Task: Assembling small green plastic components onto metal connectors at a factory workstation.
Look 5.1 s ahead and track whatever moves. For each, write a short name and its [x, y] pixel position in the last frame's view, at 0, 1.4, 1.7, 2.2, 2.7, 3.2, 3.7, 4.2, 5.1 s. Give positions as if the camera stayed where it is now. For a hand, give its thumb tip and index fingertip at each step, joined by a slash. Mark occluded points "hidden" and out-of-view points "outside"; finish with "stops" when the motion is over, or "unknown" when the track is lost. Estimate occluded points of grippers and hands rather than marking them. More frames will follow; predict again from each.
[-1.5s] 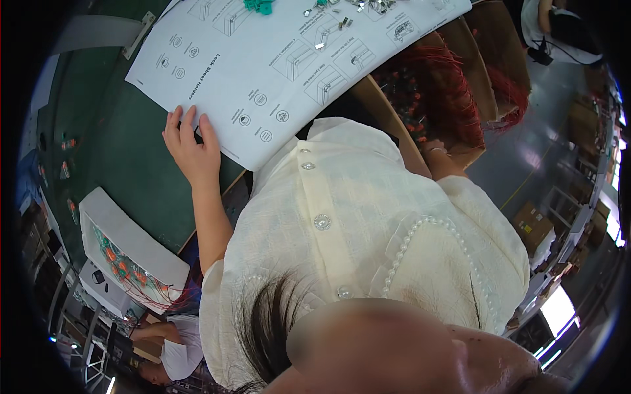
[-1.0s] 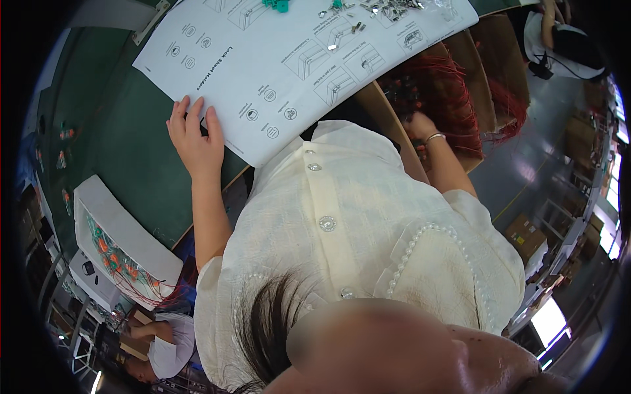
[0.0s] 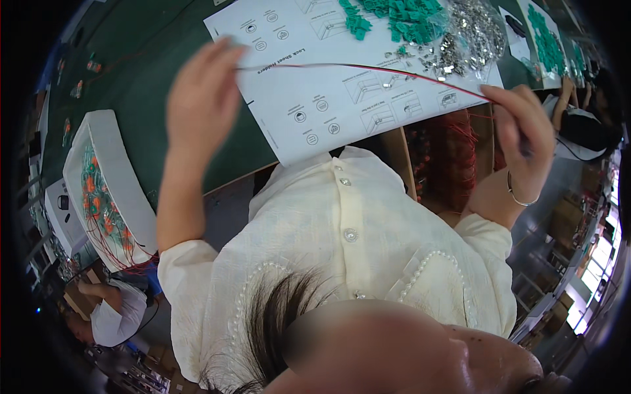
clear and orange module with red and black wires: [233, 47] [148, 89] stops
small metal terminal: hidden hidden hidden hidden hidden hidden hidden [413, 76] [384, 72]
small screwdriver with translucent purple handle: [524, 144] [404, 75] [399, 69] [385, 69] [370, 69] [361, 70] [353, 100] [431, 95] [400, 80]
left hand: [230, 74]/[244, 53] [304, 106]/[315, 109] [332, 123]/[339, 116] [324, 89]/[334, 90] [317, 85]/[318, 84] [320, 90]/[320, 87] [331, 100]/[332, 94] [336, 107]/[339, 101] [328, 97]/[326, 93]
right hand: [500, 110]/[493, 87] [357, 72]/[351, 52] [360, 68]/[359, 60] [352, 75]/[344, 74] [354, 40]/[369, 23] [347, 76]/[344, 68] [348, 100]/[345, 91] [416, 93]/[419, 82] [384, 79]/[388, 70]

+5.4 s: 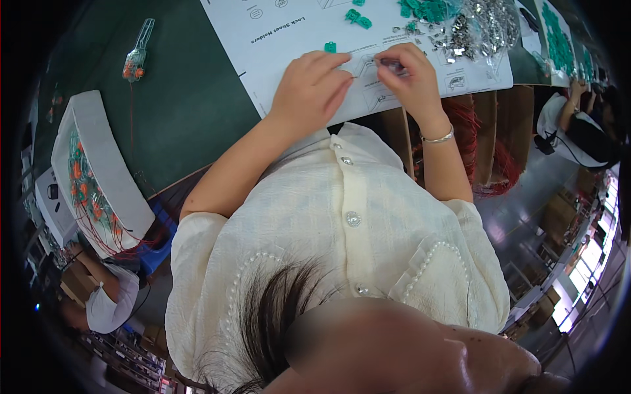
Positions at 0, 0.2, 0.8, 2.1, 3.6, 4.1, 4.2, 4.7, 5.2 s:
clear and orange module with red and black wires: [134, 64] [134, 63] [141, 58] [145, 55] [141, 61] [140, 60] [139, 61] stops
small metal terminal: [375, 60] [370, 64] [369, 74] [352, 83] [350, 92] [344, 87] [339, 89] [334, 78] [336, 66]
small screwdriver with translucent purple handle: [394, 68] [387, 69] [394, 64] [383, 68] [380, 84] [379, 86] [367, 109] [360, 91] [355, 65]
left hand: [343, 80]/[344, 75] [352, 87]/[351, 85] [345, 78]/[350, 75] [341, 89]/[348, 83] [347, 105]/[345, 92] [332, 91]/[336, 90] [331, 91]/[336, 93] [334, 88]/[335, 89] [325, 73]/[325, 68]
right hand: [380, 68]/[382, 57] [374, 72]/[374, 61] [377, 68]/[365, 73] [360, 81]/[352, 82] [361, 96]/[364, 88] [355, 98]/[355, 80] [355, 108]/[352, 88] [353, 94]/[351, 81] [344, 71]/[346, 62]

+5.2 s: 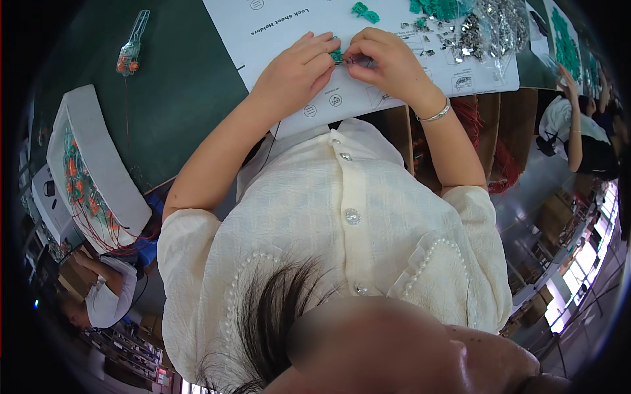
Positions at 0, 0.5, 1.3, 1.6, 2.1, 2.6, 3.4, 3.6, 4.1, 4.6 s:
small screwdriver with translucent purple handle: [361, 60] [356, 60] [436, 92] [360, 106] [361, 112] [360, 115] [385, 75] [383, 74] [382, 68] [410, 79]
right hand: [349, 66]/[352, 57] [351, 63]/[351, 55] [419, 80]/[416, 76] [350, 102]/[352, 92] [352, 102]/[351, 96] [352, 106]/[349, 98] [397, 53]/[370, 73] [387, 48]/[366, 67] [366, 48]/[362, 62] [394, 68]/[396, 59]

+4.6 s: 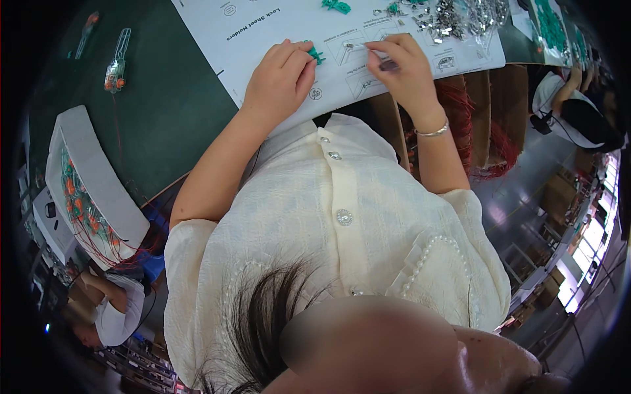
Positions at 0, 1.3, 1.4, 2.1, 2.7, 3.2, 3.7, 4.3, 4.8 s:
small metal terminal: [367, 46] [324, 56] [324, 56] [318, 56] [321, 61] [323, 53] [323, 55] [322, 55] hidden
small screwdriver with translucent purple handle: [388, 65] [353, 68] [353, 68] [343, 68] [343, 58] [347, 49] [343, 50] [344, 53] [367, 80]
left hand: [311, 64]/[308, 60] [312, 66]/[311, 59] [312, 66]/[311, 59] [312, 63]/[316, 52] [315, 67]/[314, 59] [318, 70]/[315, 49] [318, 70]/[317, 50] [318, 69]/[317, 49] [316, 72]/[319, 58]
right hand: [371, 56]/[371, 47] [329, 62]/[334, 56] [329, 63]/[334, 56] [322, 65]/[329, 58] [327, 67]/[331, 59] [331, 58]/[331, 50] [332, 61]/[329, 53] [334, 62]/[333, 53] [354, 77]/[351, 67]

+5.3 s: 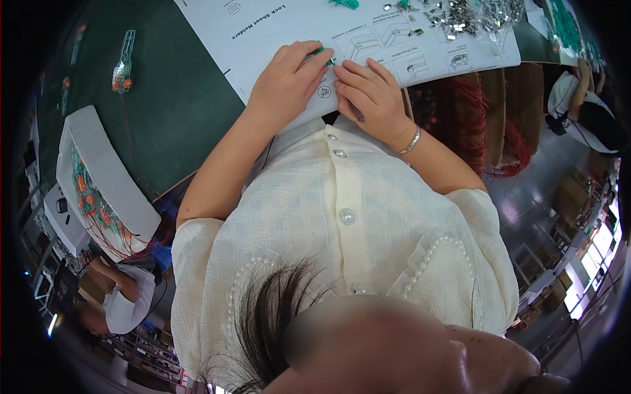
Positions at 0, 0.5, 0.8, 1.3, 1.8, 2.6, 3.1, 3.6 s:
small screwdriver with translucent purple handle: [352, 103] [377, 78] [372, 61] [364, 75] [358, 41] [361, 97] [375, 78] [383, 66]
left hand: [320, 70]/[328, 54] [321, 68]/[322, 56] [320, 69]/[320, 57] [321, 71]/[323, 60] [322, 70]/[315, 66] [320, 74]/[316, 67] [321, 74]/[319, 53] [327, 89]/[325, 68]
right hand: [341, 93]/[338, 86] [360, 72]/[357, 73] [382, 41]/[356, 58] [343, 54]/[345, 66] [334, 20]/[334, 46] [347, 81]/[350, 89] [358, 60]/[355, 75] [381, 44]/[365, 63]

